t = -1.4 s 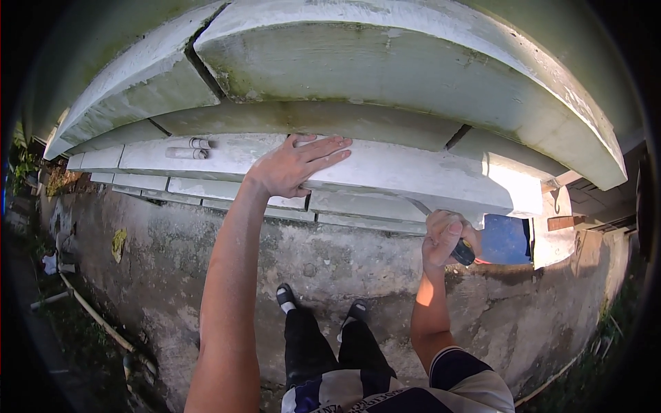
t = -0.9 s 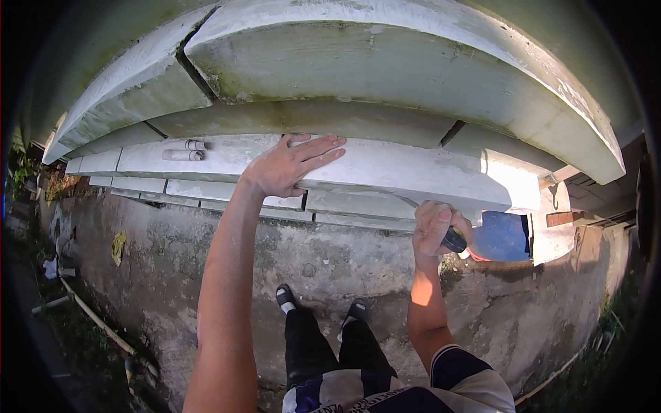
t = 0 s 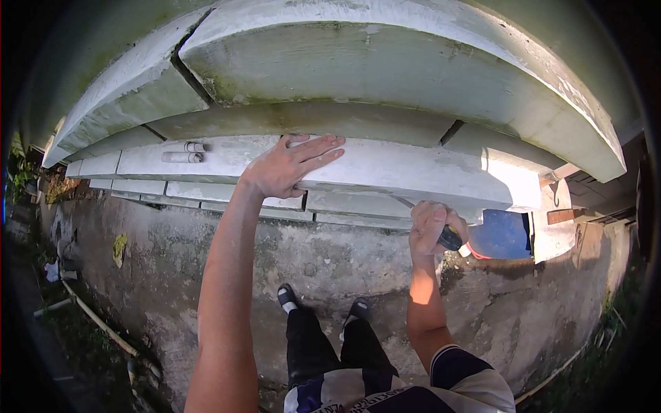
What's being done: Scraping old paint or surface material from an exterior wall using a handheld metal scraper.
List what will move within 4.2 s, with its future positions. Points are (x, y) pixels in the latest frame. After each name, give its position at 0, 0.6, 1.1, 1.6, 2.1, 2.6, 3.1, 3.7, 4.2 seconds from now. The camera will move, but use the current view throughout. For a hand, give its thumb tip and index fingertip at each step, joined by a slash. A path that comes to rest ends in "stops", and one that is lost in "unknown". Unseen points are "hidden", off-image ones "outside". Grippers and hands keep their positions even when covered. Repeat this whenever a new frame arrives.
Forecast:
metal scraper with black and yellow handle: (426, 217) (433, 221) (431, 224) (437, 221) (437, 223) (439, 222) (441, 222) (403, 258) (374, 278)
right hand: (437, 210)/(432, 231) (444, 214)/(438, 233) (441, 215)/(435, 234) (450, 211)/(444, 230) (458, 217)/(446, 234) (459, 220)/(446, 233) (454, 210)/(445, 231) (430, 260)/(417, 256) (391, 301)/(384, 288)

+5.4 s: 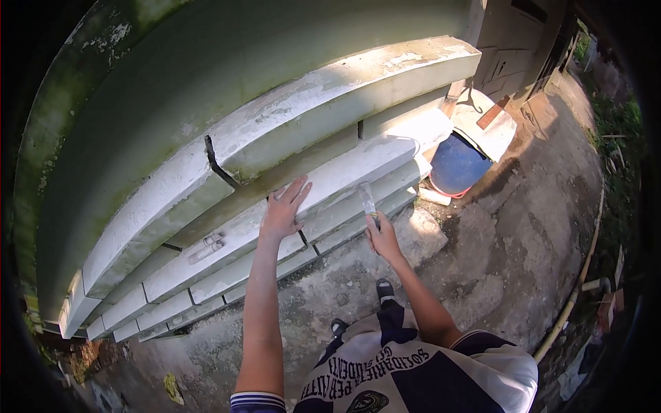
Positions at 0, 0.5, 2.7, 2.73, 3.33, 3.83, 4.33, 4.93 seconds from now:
metal scraper with black and yellow handle: (372, 211) (372, 217) (387, 183) (388, 184) (394, 185) (395, 186) (391, 190) (389, 189)
right hand: (364, 219)/(367, 221) (370, 237)/(377, 218) (407, 164)/(404, 184) (407, 164)/(404, 185) (421, 165)/(414, 183) (420, 168)/(413, 185) stops

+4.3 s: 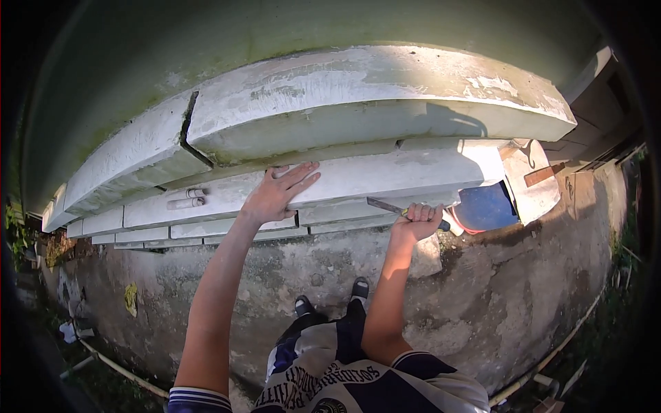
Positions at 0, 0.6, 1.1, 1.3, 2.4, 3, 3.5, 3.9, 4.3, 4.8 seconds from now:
metal scraper with black and yellow handle: (407, 213) (406, 211) (394, 209) (406, 215) (385, 212) (389, 215) (405, 216) stops
right hand: (444, 207)/(429, 221) (444, 206)/(431, 220) (428, 196)/(416, 214) (436, 204)/(424, 221) (420, 201)/(405, 219) (425, 205)/(410, 222) (440, 209)/(424, 225) stops

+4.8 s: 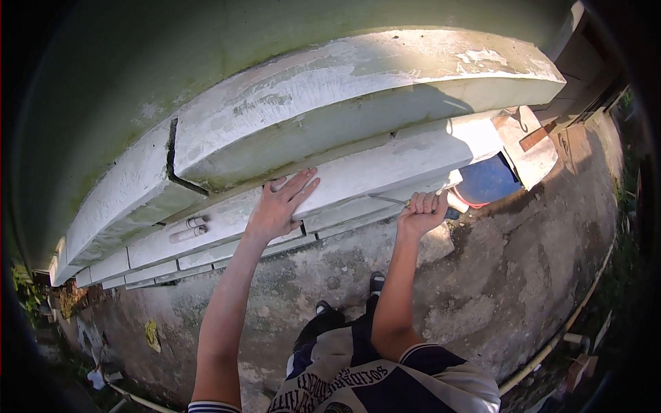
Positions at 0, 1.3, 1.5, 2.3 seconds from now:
metal scraper with black and yellow handle: (412, 204) (453, 317) (445, 316) (271, 330)
left hand: (297, 226)/(318, 181) (364, 226)/(378, 194) (403, 263)/(378, 225) (261, 322)/(272, 329)
right hand: (447, 192)/(433, 211) (470, 328)/(462, 325) (461, 327)/(454, 322) (202, 254)/(191, 238)

